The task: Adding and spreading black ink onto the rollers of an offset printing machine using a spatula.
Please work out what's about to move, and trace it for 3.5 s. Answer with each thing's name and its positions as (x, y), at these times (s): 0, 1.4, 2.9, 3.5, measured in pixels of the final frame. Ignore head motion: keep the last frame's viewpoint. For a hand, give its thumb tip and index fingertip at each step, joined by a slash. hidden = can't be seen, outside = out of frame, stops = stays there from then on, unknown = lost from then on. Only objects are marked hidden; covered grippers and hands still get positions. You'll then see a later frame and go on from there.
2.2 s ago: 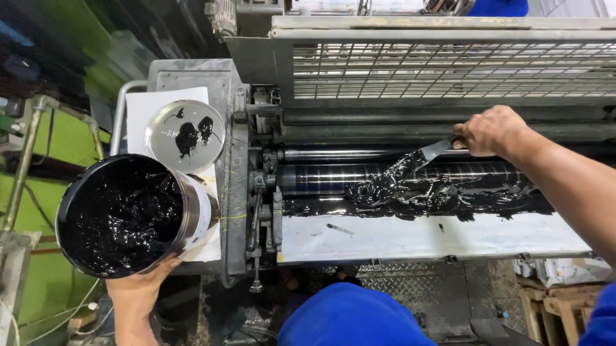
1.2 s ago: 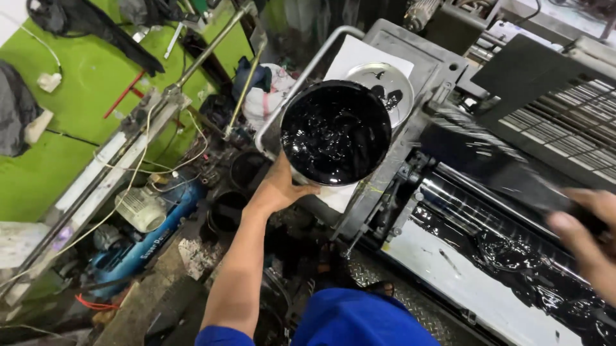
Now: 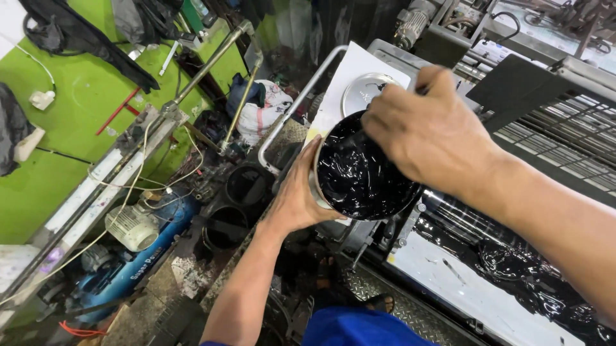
metal can of black ink: (364, 167) (376, 169) (345, 147) (343, 145)
ink spatula: (390, 130) (422, 179) (425, 177) (385, 180)
left hand: (349, 215)/(313, 135) (351, 213)/(320, 139) (336, 204)/(302, 125) (333, 202)/(298, 133)
right hand: (386, 124)/(381, 116) (435, 178)/(458, 173) (470, 204)/(474, 193) (414, 213)/(386, 236)

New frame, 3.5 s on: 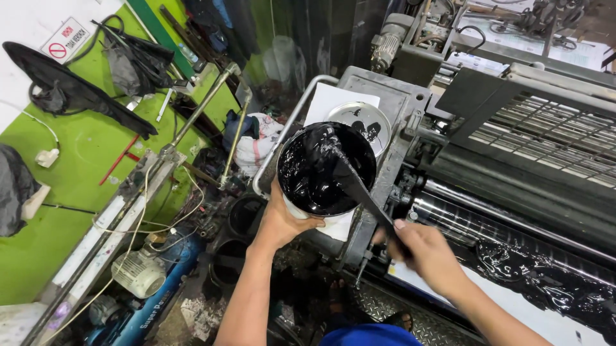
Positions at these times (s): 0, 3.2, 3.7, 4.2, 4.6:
metal can of black ink: (325, 170) hidden hidden hidden (287, 168)
ink spatula: (366, 197) outside outside outside outside
right hand: (398, 224)/(376, 250) outside outside outside outside

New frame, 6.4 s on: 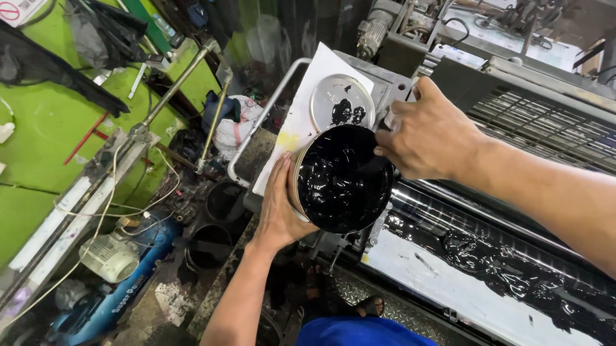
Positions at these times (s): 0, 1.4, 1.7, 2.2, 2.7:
metal can of black ink: (342, 180) (342, 175) (339, 173) (309, 158) (301, 157)
ink spatula: (383, 149) (360, 205) (372, 180) (379, 172) (361, 187)
left hand: (332, 219)/(286, 160) (333, 214)/(285, 155) (331, 212)/(281, 153) (322, 209)/(268, 161) (323, 207)/(270, 175)
right hand: (378, 159)/(417, 148) (378, 229)/(384, 227) (422, 204)/(407, 183) (404, 213)/(402, 209) (390, 222)/(396, 210)

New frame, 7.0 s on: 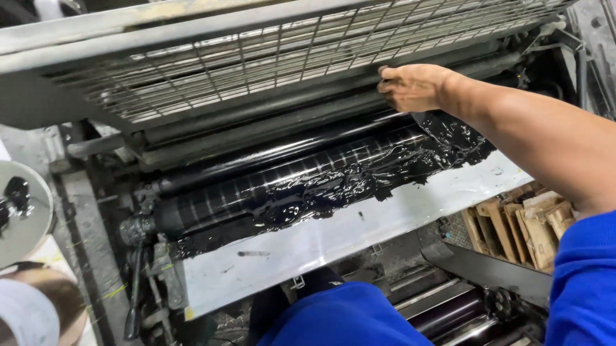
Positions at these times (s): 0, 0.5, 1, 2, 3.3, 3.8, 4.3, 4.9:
ink spatula: (419, 117) (406, 102) (329, 173) outside (85, 332) (42, 311) outside (2, 338)
right hand: (406, 93)/(411, 86) (415, 102)/(416, 94) (358, 195)/(359, 195) outside (104, 336)/(138, 340) (86, 310)/(85, 295) (44, 337)/(37, 324) (71, 345)/(100, 337)

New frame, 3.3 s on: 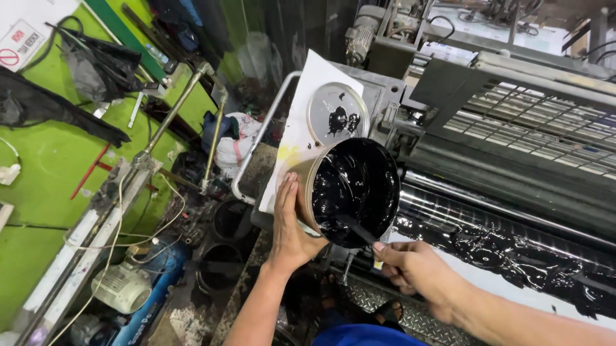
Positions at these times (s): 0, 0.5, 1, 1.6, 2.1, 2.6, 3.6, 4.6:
metal can of black ink: (348, 192) (353, 192) (310, 173) (321, 174) (311, 173) (289, 178) (280, 193) (273, 188)
ink spatula: (361, 232) (380, 201) (385, 190) (360, 198) (362, 193) (379, 217) (459, 215) (495, 232)
left hand: (340, 227)/(294, 182) (340, 228)/(296, 180) (321, 225)/(266, 176) (339, 225)/(277, 189) (337, 222)/(276, 191) (315, 224)/(273, 204) (319, 238)/(292, 217) (315, 234)/(291, 217)
right hand: (376, 244)/(383, 265) (406, 221)/(413, 212) (426, 216)/(435, 207) (399, 233)/(392, 243) (394, 232)/(397, 230) (441, 261)/(422, 273) (472, 199)/(485, 190) (518, 227)/(520, 219)

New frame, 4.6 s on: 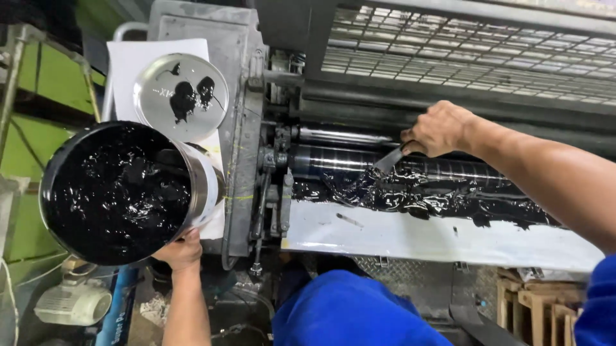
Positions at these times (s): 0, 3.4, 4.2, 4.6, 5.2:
metal can of black ink: (127, 192) hidden hidden (156, 183) (137, 187)
ink spatula: (387, 161) outside (528, 181) (470, 157) (423, 139)
right hand: (404, 152)/(409, 141) outside (559, 170)/(561, 163) (466, 144)/(482, 122) (410, 113)/(426, 105)

